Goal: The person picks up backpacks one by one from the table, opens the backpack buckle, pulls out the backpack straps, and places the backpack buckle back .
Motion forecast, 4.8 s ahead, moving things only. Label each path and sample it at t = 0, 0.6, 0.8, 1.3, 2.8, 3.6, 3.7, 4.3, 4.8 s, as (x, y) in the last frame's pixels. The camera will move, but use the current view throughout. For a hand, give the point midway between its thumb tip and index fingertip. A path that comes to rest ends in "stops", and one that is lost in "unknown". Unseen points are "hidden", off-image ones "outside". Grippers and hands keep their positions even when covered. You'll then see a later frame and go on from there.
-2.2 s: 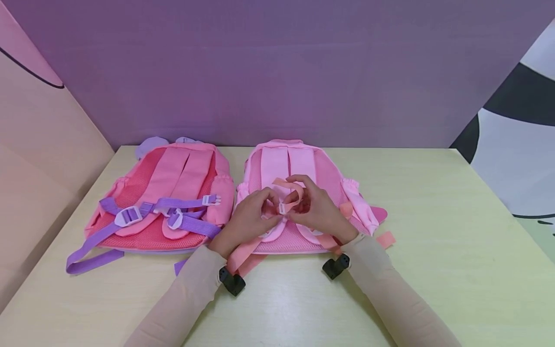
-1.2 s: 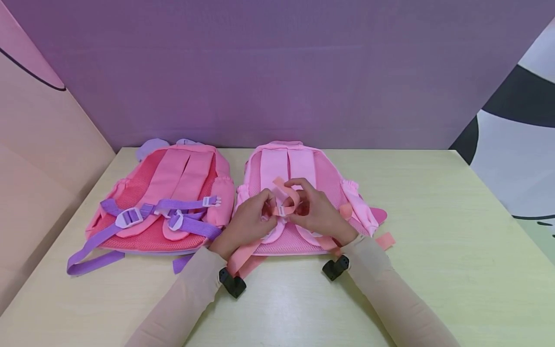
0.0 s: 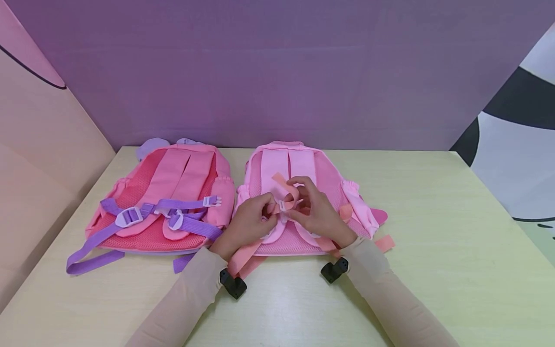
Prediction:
left hand: (284, 214) (286, 212) (285, 212) (288, 210) (292, 207) stops

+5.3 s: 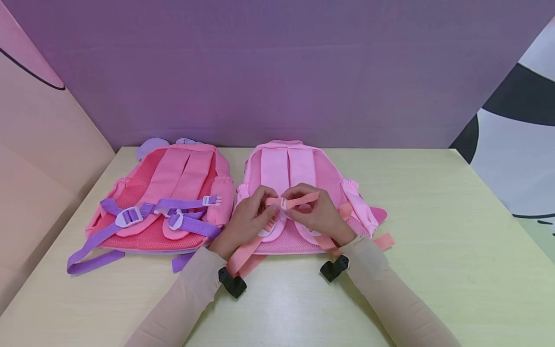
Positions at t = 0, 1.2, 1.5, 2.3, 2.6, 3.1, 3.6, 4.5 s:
right hand: (294, 204) (296, 201) (297, 200) (302, 194) (302, 194) (298, 199) (300, 195) (306, 191)

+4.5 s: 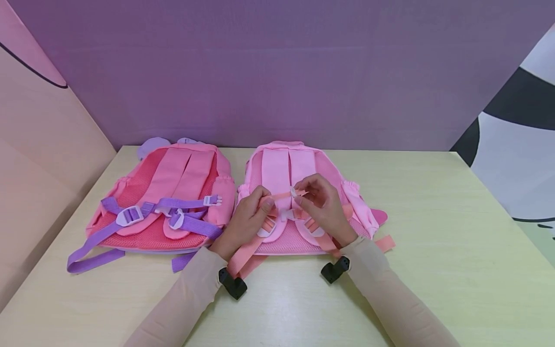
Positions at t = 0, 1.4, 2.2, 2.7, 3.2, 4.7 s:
left hand: (284, 201) (282, 196) (282, 203) (259, 194) (202, 178) (154, 192)
right hand: (307, 192) (362, 216) (354, 221) (351, 223) (349, 223) (360, 205)

